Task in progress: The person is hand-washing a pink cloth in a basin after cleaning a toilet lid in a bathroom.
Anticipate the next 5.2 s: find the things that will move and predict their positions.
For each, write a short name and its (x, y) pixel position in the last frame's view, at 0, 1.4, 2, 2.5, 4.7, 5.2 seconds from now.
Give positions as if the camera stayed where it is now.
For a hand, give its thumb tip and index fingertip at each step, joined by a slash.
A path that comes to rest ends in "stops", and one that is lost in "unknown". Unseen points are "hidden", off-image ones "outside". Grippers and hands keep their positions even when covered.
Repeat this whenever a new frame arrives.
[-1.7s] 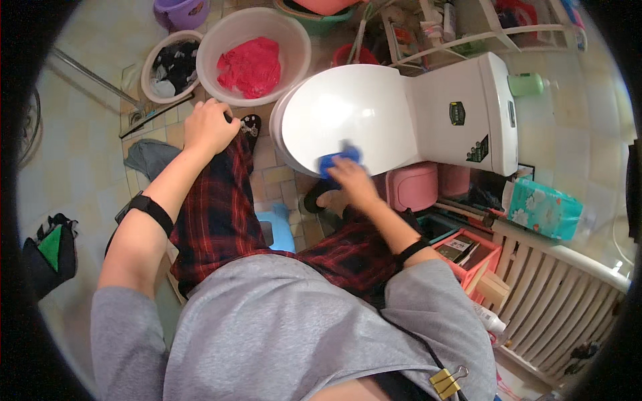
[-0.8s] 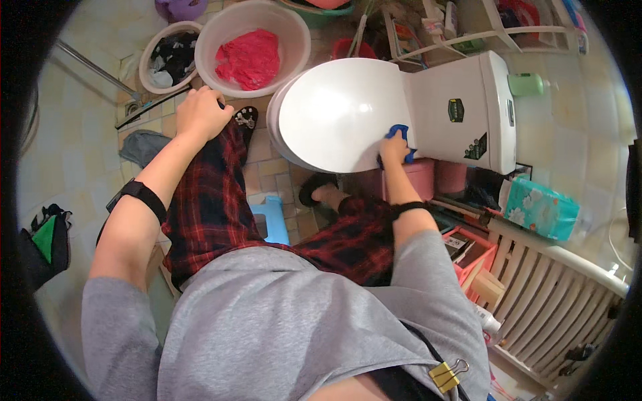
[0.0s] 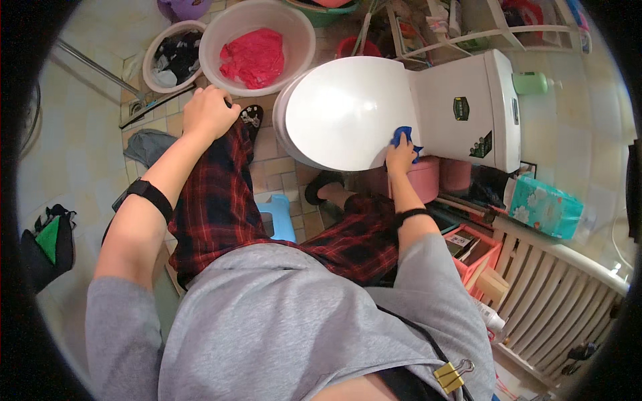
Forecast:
blue cleaning cloth: (404, 139) (318, 138) (309, 118) (411, 149) (521, 178) (521, 178)
large white plastic basin: (257, 48) (257, 48) (257, 48) (257, 48) (300, 82) (270, 85)
left hand: (233, 107)/(225, 105) (227, 110)/(218, 109) (221, 108)/(213, 107) (227, 104)/(219, 103) (273, 91)/(260, 80) (212, 94)/(206, 99)
right hand: (388, 144)/(396, 129) (323, 161)/(305, 150) (298, 140)/(293, 121) (408, 149)/(417, 139) (421, 241)/(435, 219) (395, 116)/(386, 105)

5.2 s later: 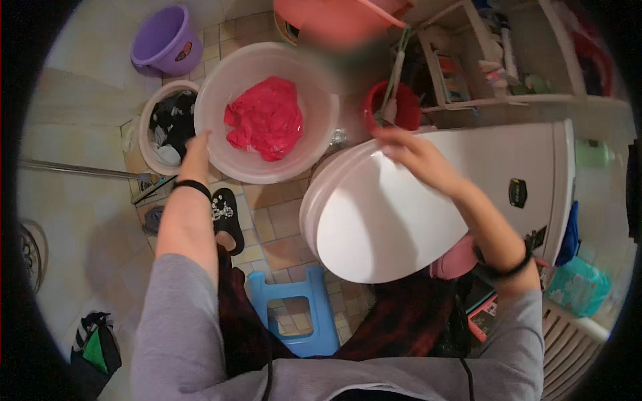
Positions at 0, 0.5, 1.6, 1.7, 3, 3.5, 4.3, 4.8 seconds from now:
large white plastic basin: (267, 113) (293, 118) (297, 158) (296, 158) (355, 196) (382, 170) stops
pink cloth: (265, 118) (285, 115) (257, 270) (244, 258) (353, 236) (352, 154) (393, 169) (360, 167)
left hand: (207, 131)/(205, 135) (233, 127)/(229, 124) (132, 123)/(138, 113) (144, 120)/(148, 112) (243, 210)/(259, 169) (292, 228)/(306, 173) (329, 184)/(329, 192) (317, 166)/(302, 183)
right hand: (386, 153)/(377, 135) (355, 108)/(359, 115) (483, 172)/(477, 166) (476, 178)/(469, 171) (414, 268)/(464, 241) (382, 179)/(411, 165) (387, 178)/(384, 195) (374, 188)/(393, 177)

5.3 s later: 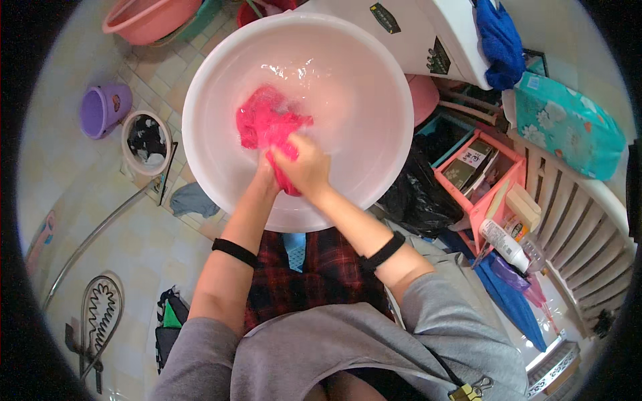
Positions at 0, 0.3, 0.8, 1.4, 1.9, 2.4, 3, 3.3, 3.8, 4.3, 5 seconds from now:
pink cloth: (273, 130) (285, 125) (272, 140) (294, 126) (300, 143) (315, 135) (292, 144) (319, 149) (292, 149) (252, 148) (273, 129)
left hand: (273, 134)/(285, 131) (255, 143)/(265, 143) (259, 119)/(289, 122) (257, 129)/(265, 135) (295, 131)/(303, 128) (285, 139)/(296, 142) (254, 136)/(283, 129) (301, 135)/(312, 133) (241, 136)/(255, 132) (184, 157)/(215, 130) (285, 195)/(271, 158)
right hand: (277, 148)/(287, 144) (338, 100)/(349, 85) (256, 183)/(273, 177) (316, 100)/(324, 90) (314, 125)/(318, 125) (299, 107)/(311, 93) (275, 148)/(278, 137) (315, 121)/(318, 132) (393, 107)/(385, 103) (317, 135)/(316, 127) (318, 135)/(312, 134)

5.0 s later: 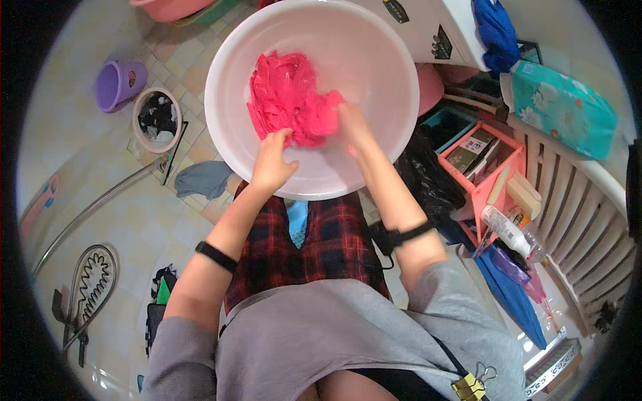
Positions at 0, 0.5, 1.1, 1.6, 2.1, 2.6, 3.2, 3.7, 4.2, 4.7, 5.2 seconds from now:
pink cloth: (291, 99) (317, 84) (297, 104) (324, 103) (314, 96) (318, 106) (345, 115) (326, 109) (313, 97) (304, 95) (309, 109)
left hand: (296, 164)/(286, 127) (291, 109)/(287, 101) (281, 90)/(284, 84) (320, 119)/(319, 101) (301, 111)/(302, 105) (293, 148)/(306, 107) (281, 140)/(294, 120) (278, 123)/(286, 117) (297, 98)/(313, 110) (292, 105)/(302, 106) (304, 107)/(314, 108)
right hand: (333, 107)/(327, 107) (420, 77)/(404, 65) (329, 110)/(329, 94) (368, 95)/(352, 95) (371, 108)/(381, 82) (344, 122)/(353, 117) (405, 153)/(423, 106) (404, 117)/(401, 104) (312, 99)/(317, 108) (304, 101)/(304, 108) (335, 89)/(332, 102)

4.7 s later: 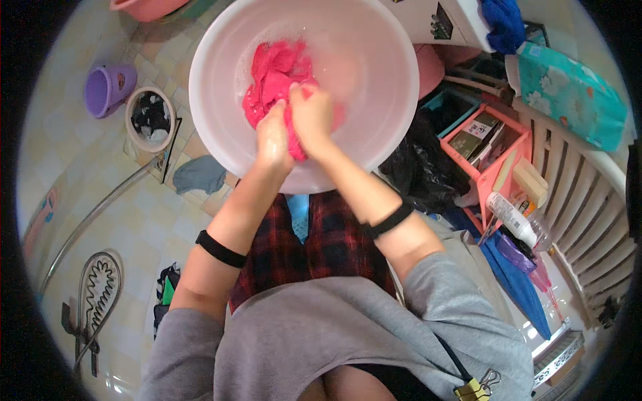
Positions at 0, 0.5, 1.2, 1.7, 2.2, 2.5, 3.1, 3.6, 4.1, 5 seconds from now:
pink cloth: (279, 87) (284, 102) (275, 94) (280, 89) (293, 93) (297, 92) (272, 84) (282, 91) (276, 93) (303, 108)
left hand: (268, 99)/(279, 99) (279, 101)/(290, 99) (271, 103)/(279, 104) (283, 93)/(292, 96) (262, 108)/(315, 114) (304, 102)/(319, 111) (288, 97)/(294, 101) (253, 86)/(272, 75) (286, 114)/(252, 92) (271, 95)/(280, 84)
right hand: (278, 94)/(279, 102) (310, 77)/(309, 92) (281, 101)/(281, 122) (294, 83)/(293, 105) (324, 95)/(334, 91) (299, 124)/(312, 126) (292, 106)/(298, 110) (339, 108)/(325, 96) (314, 137)/(311, 111) (347, 108)/(348, 101)

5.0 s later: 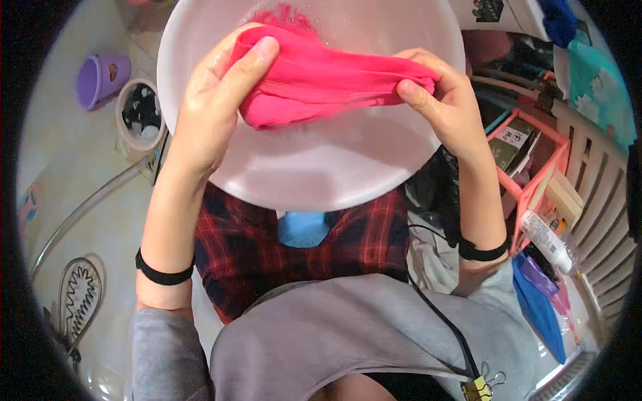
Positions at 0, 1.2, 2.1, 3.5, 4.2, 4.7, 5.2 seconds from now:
pink cloth: (321, 78) (301, 76) (299, 80) (266, 122) (334, 131) (284, 118) (259, 128)
left hand: (269, 47)/(287, 38) (296, 57)/(291, 47) (295, 19)/(305, 25) (321, 72)/(331, 99) (273, 76)/(239, 93) (304, 83)/(335, 53) (270, 93)/(294, 74)
right hand: (391, 85)/(389, 78) (321, 78)/(307, 50) (309, 48)/(301, 46) (340, 67)/(330, 91) (409, 99)/(404, 97) (313, 83)/(331, 40) (379, 85)/(308, 33)

